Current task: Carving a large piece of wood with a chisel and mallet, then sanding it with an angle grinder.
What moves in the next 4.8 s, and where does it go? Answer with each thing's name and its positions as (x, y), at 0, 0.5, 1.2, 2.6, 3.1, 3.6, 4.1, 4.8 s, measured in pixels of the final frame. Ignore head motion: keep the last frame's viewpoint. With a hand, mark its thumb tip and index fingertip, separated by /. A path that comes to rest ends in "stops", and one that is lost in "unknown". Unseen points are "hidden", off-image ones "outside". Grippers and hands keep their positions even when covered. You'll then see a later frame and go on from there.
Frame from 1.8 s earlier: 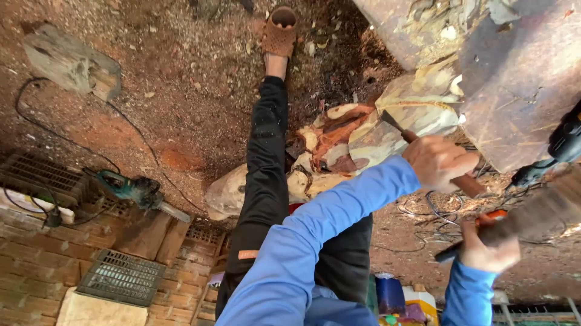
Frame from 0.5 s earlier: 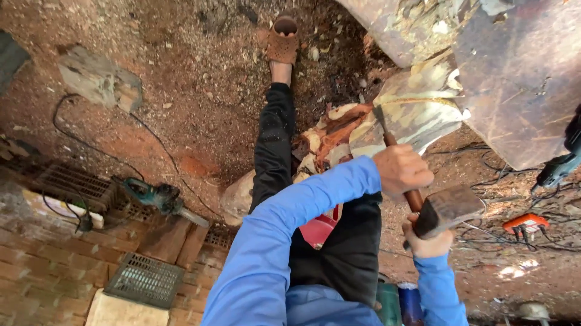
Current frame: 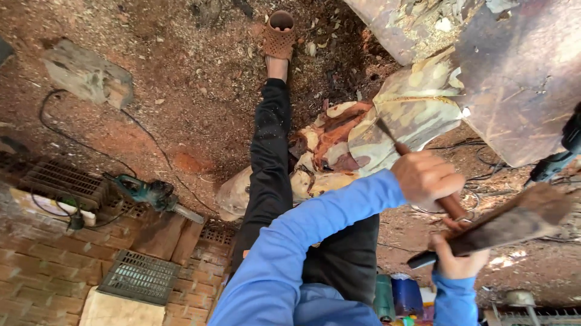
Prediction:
wood-handled chisel: (419, 168) (445, 134) (440, 134) (419, 163) (414, 163) (411, 164) (405, 162) (395, 162)
dark wooden mallet: (495, 230) (561, 204) (569, 202) (506, 255) (464, 223) (456, 236) (444, 242) (425, 264)
left hand: (469, 194)/(451, 186) (489, 139)/(478, 138) (486, 141)/(467, 136) (467, 209)/(439, 190) (454, 199)/(437, 184) (446, 196)/(429, 187) (438, 200)/(419, 190) (420, 184)/(410, 185)
right hand: (435, 235)/(458, 224) (532, 202)/(543, 184) (521, 209)/(529, 209) (438, 239)/(467, 239) (417, 226)/(427, 221) (414, 229)/(428, 223) (409, 217)/(419, 232) (403, 231)/(418, 224)

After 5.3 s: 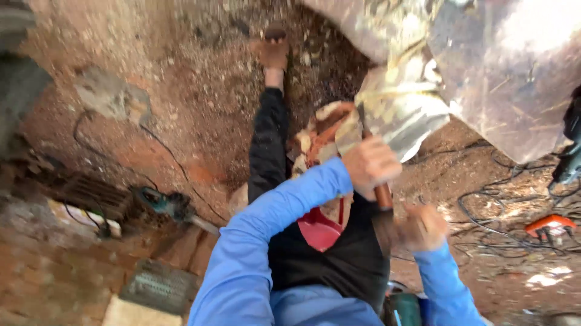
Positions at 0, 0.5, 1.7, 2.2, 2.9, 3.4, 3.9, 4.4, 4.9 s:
wood-handled chisel: (373, 158) (391, 175) (365, 149) (338, 112) (387, 193) (398, 175) (393, 170) (391, 172) (392, 167)
dark wooden mallet: (399, 232) (458, 236) (404, 226) (419, 223) (432, 224) (432, 228) (426, 230) (442, 249) (418, 225)
left hand: (379, 186)/(387, 176) (424, 191)/(408, 192) (387, 169)/(380, 168) (359, 111)/(348, 104) (418, 203)/(406, 203) (428, 177)/(419, 184) (422, 166)/(414, 179) (425, 181)/(412, 186) (422, 173)/(414, 178)
right hand: (396, 222)/(406, 209) (412, 241)/(426, 235) (388, 226)/(398, 212) (388, 231)/(399, 226) (411, 229)/(424, 231) (394, 230)/(398, 233) (386, 227)/(388, 222) (409, 241)/(412, 240) (379, 227)/(382, 228)

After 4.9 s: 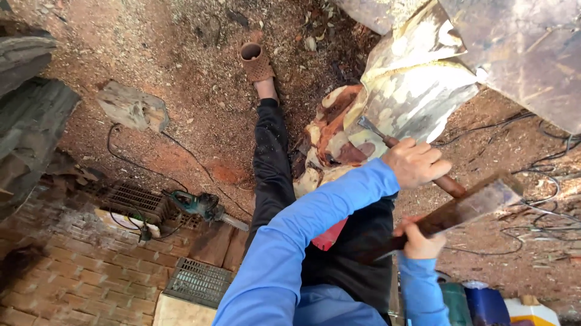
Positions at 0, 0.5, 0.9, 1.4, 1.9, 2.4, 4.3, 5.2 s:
wood-handled chisel: (411, 156) (410, 154) (390, 164) (414, 151) (411, 163) (378, 124) hidden hidden
dark wooden mallet: (449, 217) (445, 213) (444, 218) (456, 208) (464, 223) (430, 196) outside outside
teal angle grinder: hidden hidden hidden hidden hidden hidden outside (486, 269)
left hand: (448, 160)/(438, 166) (443, 153)/(436, 163) (437, 178)/(423, 178) (451, 162)/(442, 164) (456, 178)/(444, 178) (418, 125)/(415, 126) (264, 295)/(259, 296) (461, 325)/(463, 294)
right hand: (405, 221)/(408, 223) (406, 218)/(406, 220) (406, 224)/(411, 223) (408, 214)/(412, 214) (419, 222)/(423, 217) (411, 205)/(422, 204) outside (492, 282)/(456, 252)

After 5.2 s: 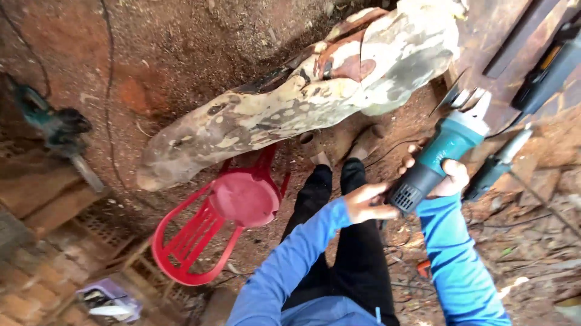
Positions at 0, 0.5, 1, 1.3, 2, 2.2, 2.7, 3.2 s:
teal angle grinder: (442, 152) (423, 143) (398, 99) (400, 90) (404, 74) (395, 79) (399, 68) (402, 64)
left hand: (399, 217)/(405, 192) (391, 190)/(388, 161) (411, 114)/(400, 105) (412, 101)/(404, 97) (412, 82)/(404, 84) (409, 84)/(399, 87) (411, 68)/(401, 79) (414, 62)/(405, 75)
right hand: (442, 165)/(420, 141) (399, 156)/(417, 140) (401, 117)/(413, 110) (406, 109)/(416, 100) (401, 93)/(416, 81) (396, 99)/(411, 86) (395, 86)/(410, 73) (406, 84)/(420, 79)

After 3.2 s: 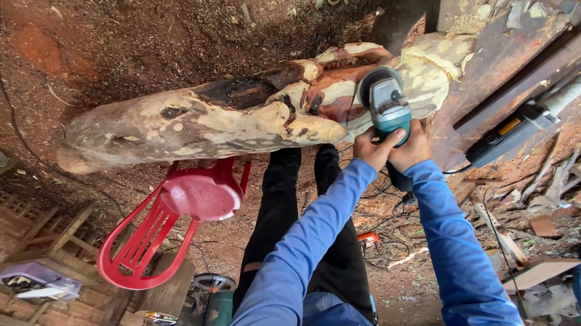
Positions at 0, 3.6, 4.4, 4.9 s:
teal angle grinder: (391, 118) (415, 105) (414, 114) (409, 115)
right hand: (390, 137)/(403, 132) (389, 123)/(419, 113) (390, 129)/(418, 119) (383, 128)/(412, 122)

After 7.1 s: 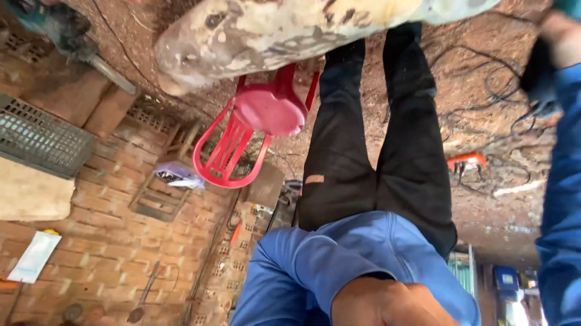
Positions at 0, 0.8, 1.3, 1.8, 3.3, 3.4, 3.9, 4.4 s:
teal angle grinder: (545, 63) outside outside outside outside outside outside outside
right hand: (529, 17)/(534, 3) (480, 32)/(518, 1) outside outside outside outside outside outside

